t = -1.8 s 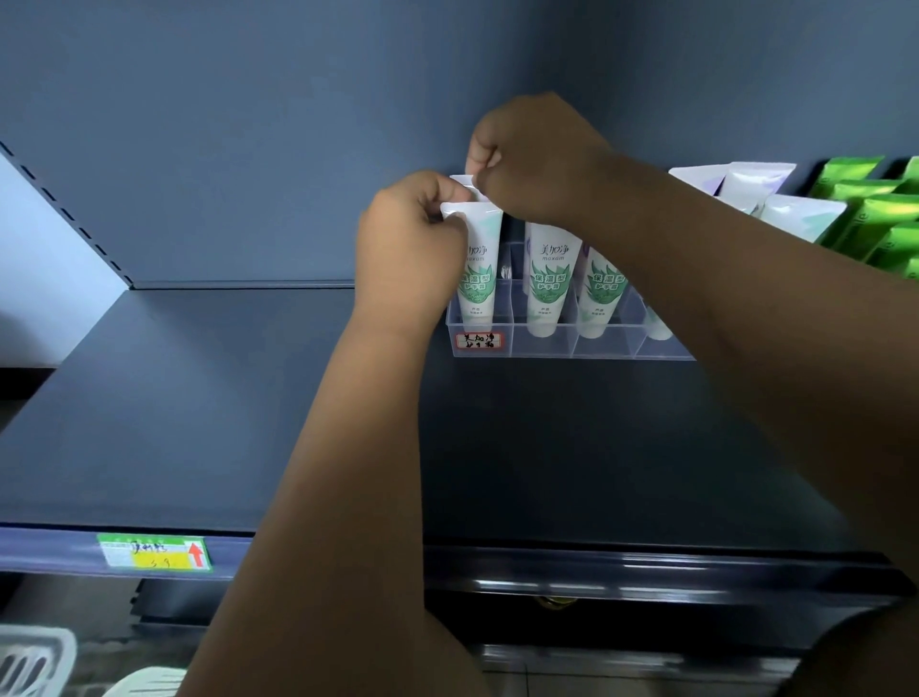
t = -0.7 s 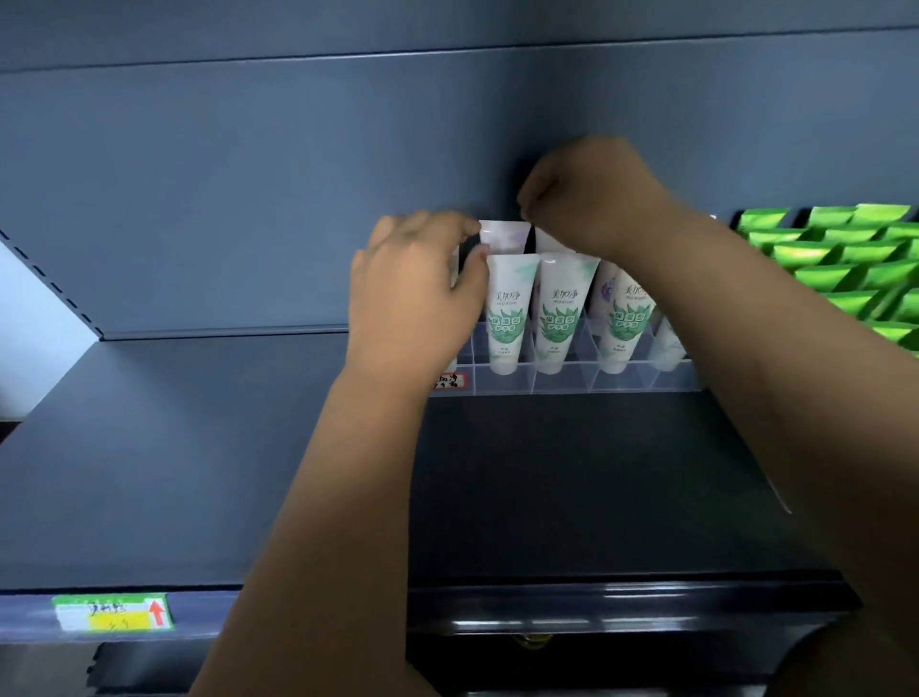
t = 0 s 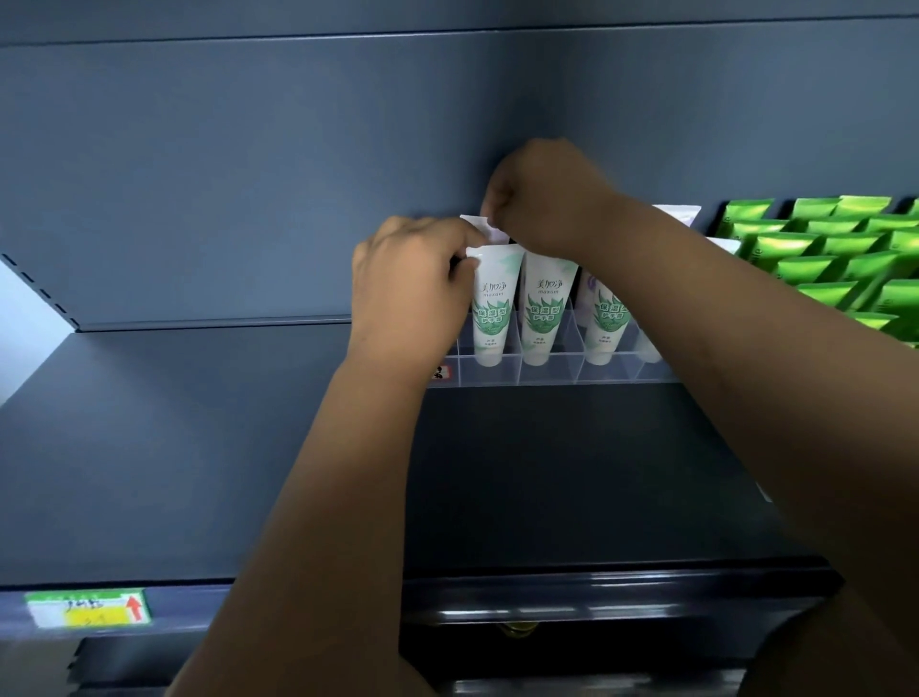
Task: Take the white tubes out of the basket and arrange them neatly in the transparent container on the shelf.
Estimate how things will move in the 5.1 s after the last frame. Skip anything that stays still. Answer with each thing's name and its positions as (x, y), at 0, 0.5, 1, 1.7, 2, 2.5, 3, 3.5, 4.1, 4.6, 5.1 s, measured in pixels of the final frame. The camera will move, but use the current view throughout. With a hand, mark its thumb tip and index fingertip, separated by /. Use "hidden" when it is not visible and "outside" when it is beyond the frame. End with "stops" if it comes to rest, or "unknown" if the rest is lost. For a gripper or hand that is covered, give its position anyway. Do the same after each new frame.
left hand: (456, 260)/(484, 243) (449, 258)/(476, 245) (446, 261)/(480, 244) (472, 259)/(488, 235) (457, 253)/(469, 238) (457, 254)/(457, 229) (435, 246)/(447, 229) (521, 222)/(521, 214) (554, 269)/(561, 238) (534, 265)/(523, 232) (517, 269)/(513, 243)
right hand: (511, 213)/(495, 231) (507, 211)/(485, 227) (513, 207)/(489, 218) (503, 229)/(513, 234) (500, 229)/(508, 237) (500, 209)/(492, 214) (500, 204)/(493, 215) (610, 195)/(599, 206) (584, 215)/(561, 211) (586, 213)/(560, 224) (592, 215)/(570, 227)

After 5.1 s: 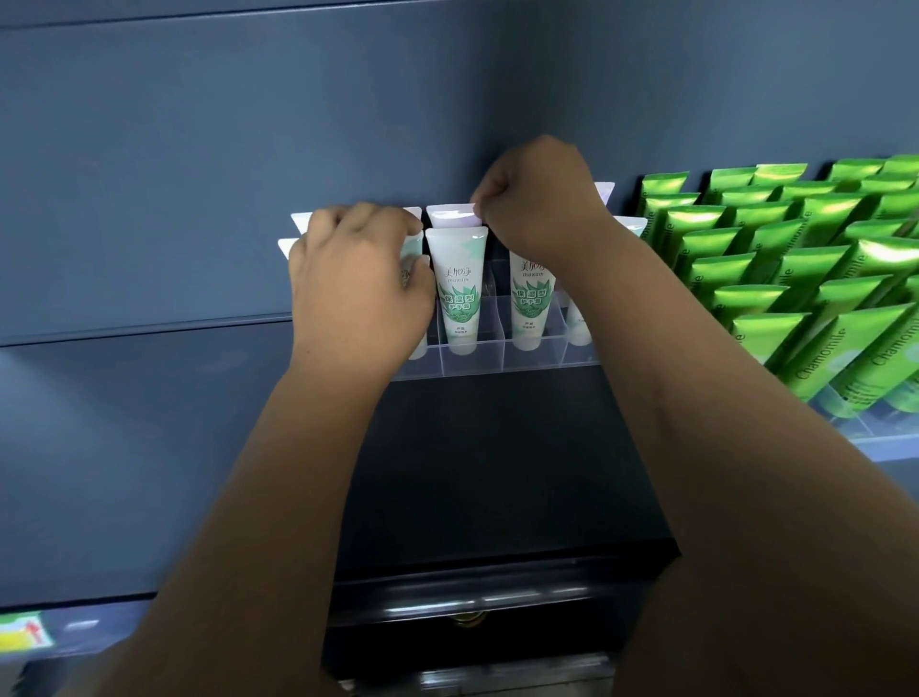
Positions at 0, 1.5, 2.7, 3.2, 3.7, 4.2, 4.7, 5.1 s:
white tube with purple print: (495, 275) (495, 275) (495, 275) (495, 275) (542, 205) (536, 208) (530, 210) (525, 212)
left hand: (412, 258)/(412, 230) (409, 257)/(413, 229) (410, 256)/(412, 227) (463, 237)/(456, 216) (521, 232)/(526, 205) (522, 246)/(542, 226) (522, 244)/(540, 229) (499, 234)/(523, 187)
right hand: (502, 197)/(484, 210) (503, 198)/(469, 204) (491, 196)/(467, 192) (579, 152)/(562, 153) (560, 192)/(520, 184) (536, 199)/(527, 209) (544, 200)/(534, 210) (541, 197)/(522, 201)

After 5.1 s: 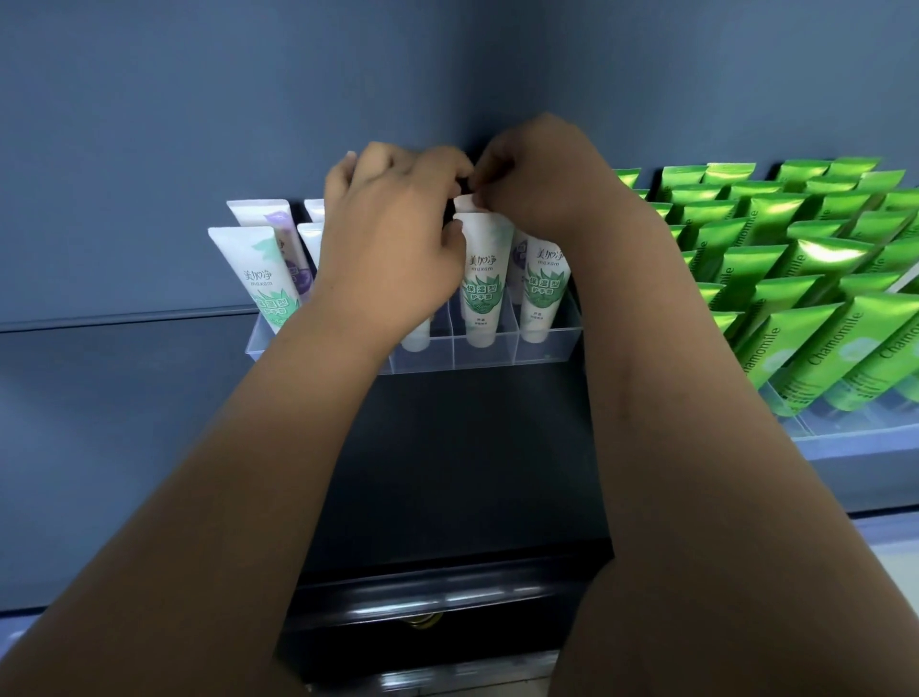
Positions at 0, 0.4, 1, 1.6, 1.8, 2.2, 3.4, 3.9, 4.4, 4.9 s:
white tube with purple print: (470, 204) hidden hidden hidden (495, 203) stops
white tube with purple print: (518, 259) (518, 259) (518, 259) (518, 259) (518, 259) (524, 224) (529, 215) (531, 209) (521, 236) (536, 208)
white tube with green leaf print: (484, 279) (483, 278) (482, 278) (480, 279) (481, 279) (505, 271) stops
left hand: (440, 226)/(464, 177) (459, 224)/(467, 215) (446, 216)/(460, 214) (443, 212)/(462, 212) (442, 213)/(460, 215) (462, 217)/(471, 212) (497, 244)/(527, 231) (508, 250)/(536, 211) (487, 231)/(497, 206) (479, 225)/(478, 217)
right hand: (490, 190)/(470, 193) (493, 188)/(470, 195) (487, 187)/(466, 190) (488, 189)/(468, 194) (506, 152)/(501, 171) (561, 149)/(564, 167) (561, 161)/(545, 162) (563, 161)/(549, 165) (560, 167)/(542, 173) (568, 163)/(579, 180)

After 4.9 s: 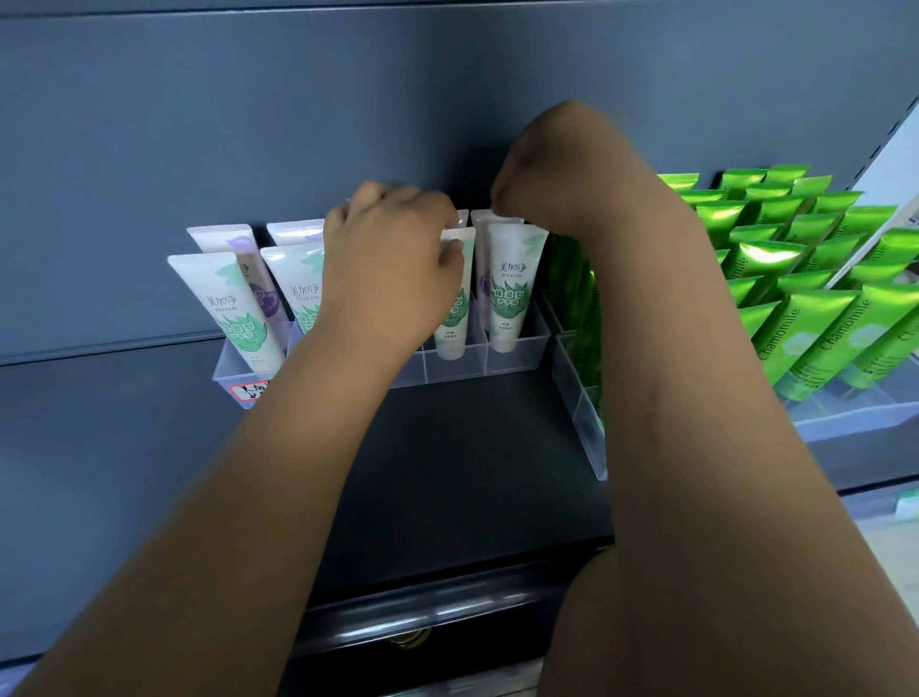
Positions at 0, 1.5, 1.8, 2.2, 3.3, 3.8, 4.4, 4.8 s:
shiny green tube: hidden (646, 381) (641, 380) (642, 377) (624, 374) stops
shiny green tube: hidden (643, 230) (643, 230) (643, 230) (643, 230) (643, 230) (635, 230) (622, 228)
left hand: (441, 242)/(440, 234) (617, 339)/(611, 318) (612, 344)/(623, 341) (625, 344)/(629, 336) (587, 313)/(592, 309) (574, 281)/(579, 265) (580, 238)/(596, 239) (580, 242)/(594, 244)
right hand: (523, 180)/(535, 196) (715, 313)/(708, 309) (699, 316)/(698, 325) (709, 313)/(698, 317) (715, 273)/(699, 281) (686, 231)/(670, 230) (674, 211)/(649, 220) (660, 218)/(637, 228)

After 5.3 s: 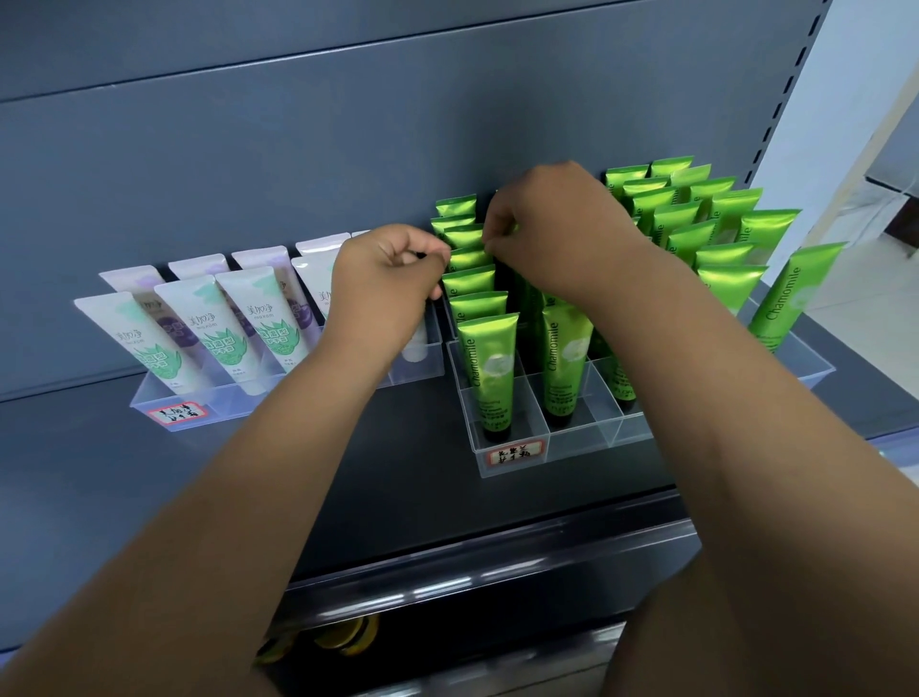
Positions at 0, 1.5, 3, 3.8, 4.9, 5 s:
left hand: (439, 255)/(449, 252) (435, 254)/(443, 257) (433, 248)/(436, 239) (447, 182)/(450, 178) (438, 193)/(426, 191) (439, 192)/(426, 189)
right hand: (504, 227)/(489, 239) (504, 222)/(491, 235) (506, 228)/(486, 238) (466, 211)/(469, 201) (457, 223)/(465, 216) (456, 226)/(469, 214)

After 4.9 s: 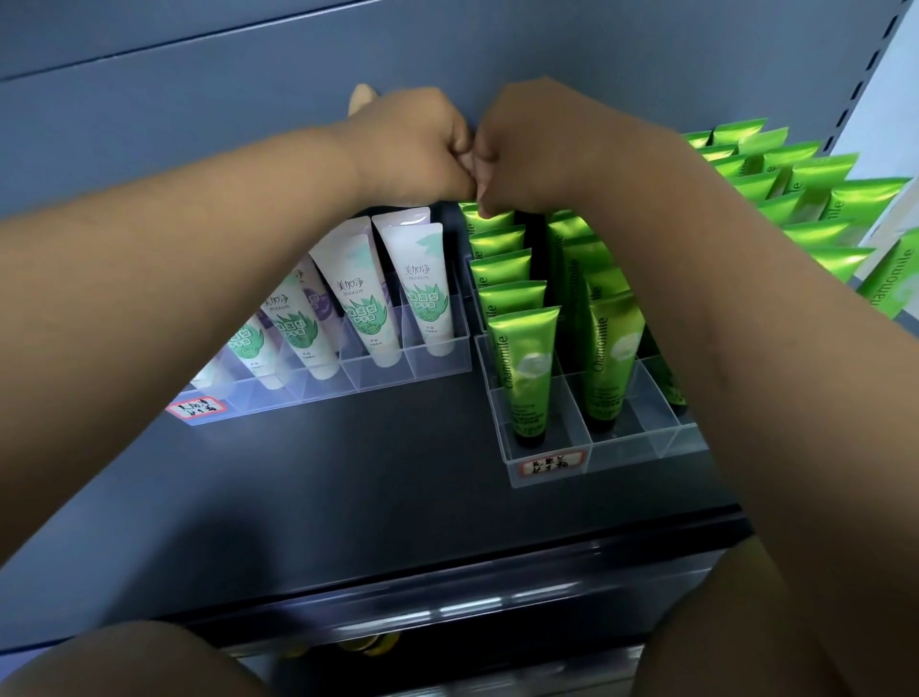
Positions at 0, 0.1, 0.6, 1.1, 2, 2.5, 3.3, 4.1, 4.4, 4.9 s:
left hand: (466, 168)/(454, 167) (468, 168)/(453, 165) (458, 173)/(447, 173) (452, 182)/(458, 187) (463, 179)/(461, 180) (471, 178)/(454, 180) (447, 161)/(459, 174) (446, 167)/(451, 175) (443, 166)/(440, 174) (419, 145)/(367, 160)
right hand: (488, 202)/(497, 194) (486, 206)/(501, 192) (487, 211)/(491, 194) (489, 206)/(481, 199) (512, 157)/(504, 161) (526, 162)/(509, 167) (517, 153)/(499, 172) (525, 171)/(475, 175) (514, 172)/(479, 176) (499, 171)/(507, 126)

